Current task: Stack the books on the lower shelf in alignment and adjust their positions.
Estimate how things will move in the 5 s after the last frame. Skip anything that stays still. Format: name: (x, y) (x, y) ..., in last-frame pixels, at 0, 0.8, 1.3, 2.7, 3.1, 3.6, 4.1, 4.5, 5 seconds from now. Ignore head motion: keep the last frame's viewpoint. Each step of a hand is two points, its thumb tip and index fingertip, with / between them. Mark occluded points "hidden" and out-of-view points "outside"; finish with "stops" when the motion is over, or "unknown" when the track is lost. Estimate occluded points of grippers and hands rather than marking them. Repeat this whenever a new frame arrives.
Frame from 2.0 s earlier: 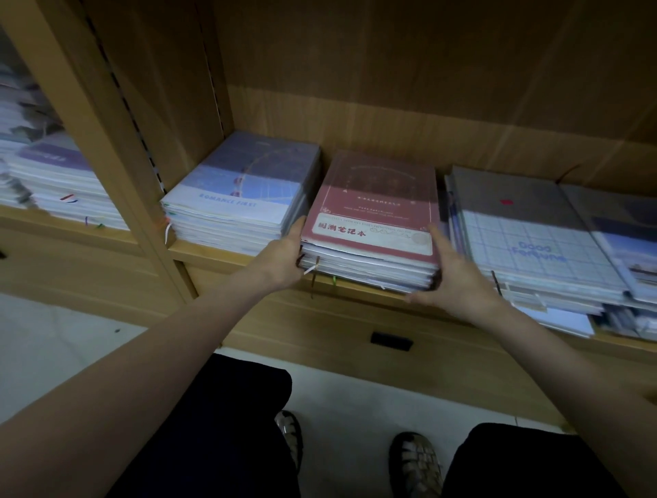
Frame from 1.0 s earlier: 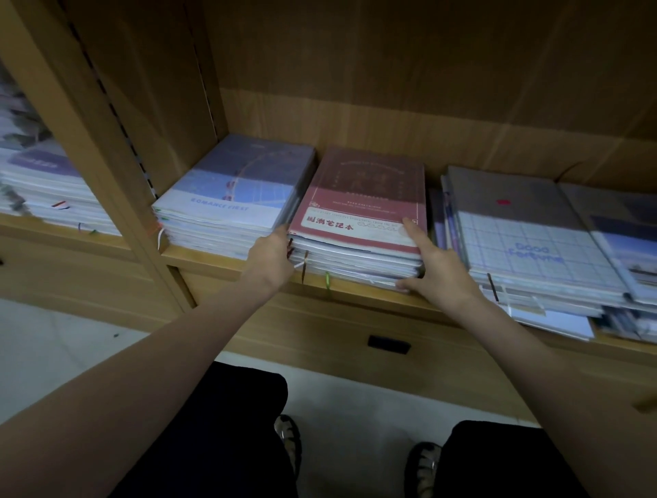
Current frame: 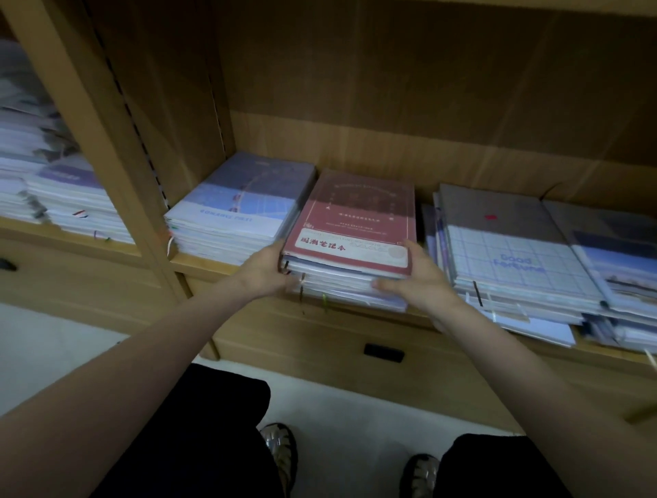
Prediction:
left hand: (300, 282)/(299, 248) (289, 301)/(290, 272) (285, 298)/(293, 277) (286, 279)/(294, 268) (286, 278)/(291, 267) (296, 277)/(288, 270) (295, 278)/(284, 265) (294, 282)/(288, 276) (295, 298)/(298, 277)
right hand: (368, 281)/(391, 236) (385, 311)/(401, 232) (394, 304)/(409, 230) (392, 279)/(399, 227) (396, 292)/(403, 245) (391, 293)/(403, 235) (385, 302)/(398, 233) (391, 297)/(404, 237) (390, 304)/(412, 239)

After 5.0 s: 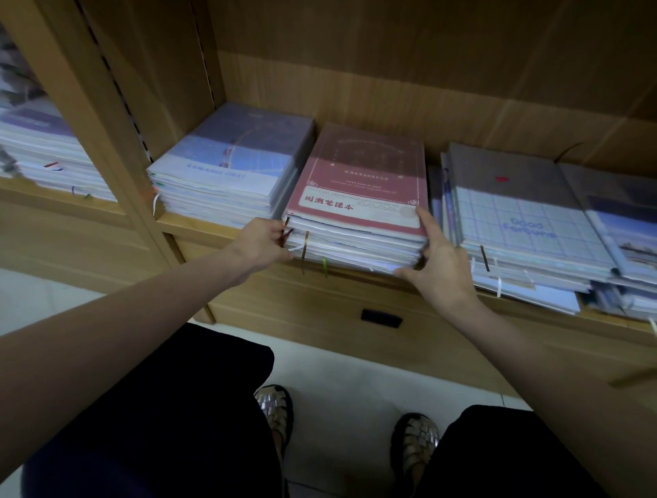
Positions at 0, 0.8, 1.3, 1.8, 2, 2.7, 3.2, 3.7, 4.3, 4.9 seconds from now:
left hand: (293, 262)/(295, 240) (295, 248)/(292, 230) (304, 276)/(347, 238) (318, 282)/(358, 254) (327, 275)/(370, 252) (350, 268)/(386, 236) (361, 251)/(374, 234) (283, 252)/(291, 236) (276, 237)/(293, 212) (281, 220)/(290, 197)
right hand: (392, 269)/(419, 200) (396, 257)/(411, 197) (401, 263)/(399, 193) (405, 253)/(394, 190) (403, 255)/(391, 190) (412, 228)/(401, 177) (412, 235)/(401, 184) (323, 237)/(319, 172) (305, 218)/(305, 160) (414, 252)/(394, 189)

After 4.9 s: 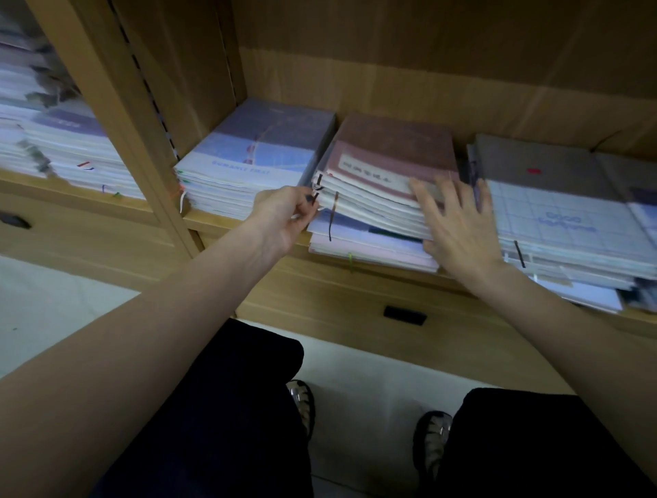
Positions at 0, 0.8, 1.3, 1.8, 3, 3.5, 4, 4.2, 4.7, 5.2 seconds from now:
stack of notebooks with red top cover: (390, 173) (391, 177) (393, 190) (394, 190) (388, 175) (389, 179) (394, 191) (395, 194) (392, 183) (388, 187)
thin blue notebook with landscape cover: (368, 238) (368, 238) (368, 238) (368, 238) (386, 247) (380, 247) (390, 265) hidden hidden hidden
left hand: (307, 216)/(316, 193) (304, 237)/(310, 223) (313, 237)/(308, 218) (299, 231)/(296, 205) (378, 291)/(406, 242) (384, 297)/(411, 243) (356, 265)/(366, 243) (300, 245)/(296, 231) (320, 237)/(317, 216) (330, 245)/(324, 227)
right hand: (441, 247)/(421, 183) (444, 237)/(430, 189) (440, 263)/(422, 219) (439, 266)/(420, 217) (423, 229)/(404, 175) (444, 239)/(428, 180) (436, 269)/(423, 215) (417, 273)/(432, 196) (416, 252)/(431, 226) (426, 251)/(435, 219)

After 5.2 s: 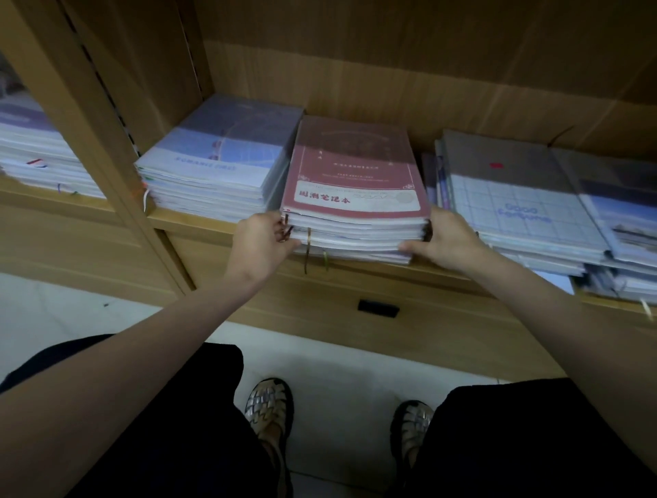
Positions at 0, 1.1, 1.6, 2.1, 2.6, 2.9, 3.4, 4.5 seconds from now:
stack of notebooks with red top cover: (355, 182) (347, 173) (353, 175) (352, 182) (355, 182) (360, 185) (360, 175) (378, 168)
left hand: (300, 241)/(293, 223) (285, 233)/(283, 222) (289, 242)/(295, 213) (278, 259)/(283, 234) (285, 253)/(290, 226) (289, 248)/(294, 223) (292, 224)/(299, 208) (281, 228)/(298, 213)
right hand: (394, 245)/(402, 213) (386, 237)/(400, 213) (371, 234)/(387, 207) (395, 259)/(409, 219) (395, 258)/(401, 234) (397, 262)/(404, 242) (392, 251)/(408, 222) (361, 232)/(355, 171)

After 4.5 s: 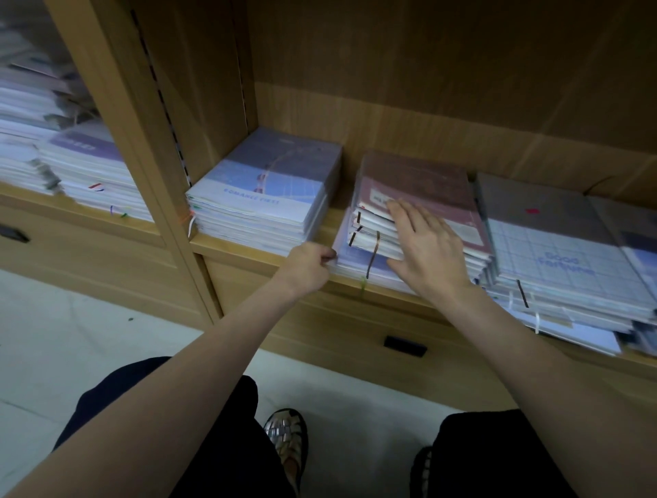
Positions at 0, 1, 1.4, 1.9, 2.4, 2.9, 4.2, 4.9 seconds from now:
stack of notebooks with red top cover: (419, 211) (420, 225) (422, 228) (413, 242) (410, 237) (430, 182) (401, 211) (403, 211)
thin blue notebook with landscape cover: (368, 262) (380, 298) (378, 330) (437, 346) (437, 346) (437, 346) hidden hidden
left hand: (319, 262)/(334, 247) (348, 293)/(344, 290) (339, 252)/(336, 262) (376, 247)/(370, 252) (369, 260)/(362, 262) (367, 226)/(370, 221) (326, 248)/(321, 234) (321, 262)/(323, 258)
right hand: (397, 270)/(395, 212) (397, 274)/(401, 204) (410, 316)/(401, 244) (517, 263)/(515, 296) (440, 257)/(443, 261) (482, 212)/(497, 188) (433, 278)/(427, 217) (428, 294)/(462, 219)

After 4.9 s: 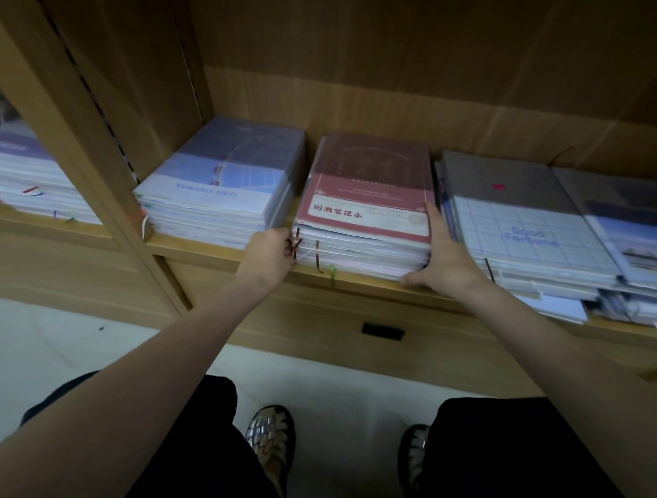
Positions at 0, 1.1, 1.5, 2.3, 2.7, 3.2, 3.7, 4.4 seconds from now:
left hand: (288, 255)/(290, 251) (286, 269)/(291, 246) (291, 264)/(296, 244) (293, 231)/(293, 200) (298, 253)/(304, 202) (288, 254)/(295, 196) (293, 267)/(295, 230) (292, 256)/(303, 243)
right hand: (398, 280)/(428, 199) (391, 268)/(417, 203) (388, 262)/(414, 197) (378, 251)/(396, 211) (386, 264)/(408, 212) (391, 260)/(409, 209) (389, 276)/(409, 218) (402, 267)/(406, 230)

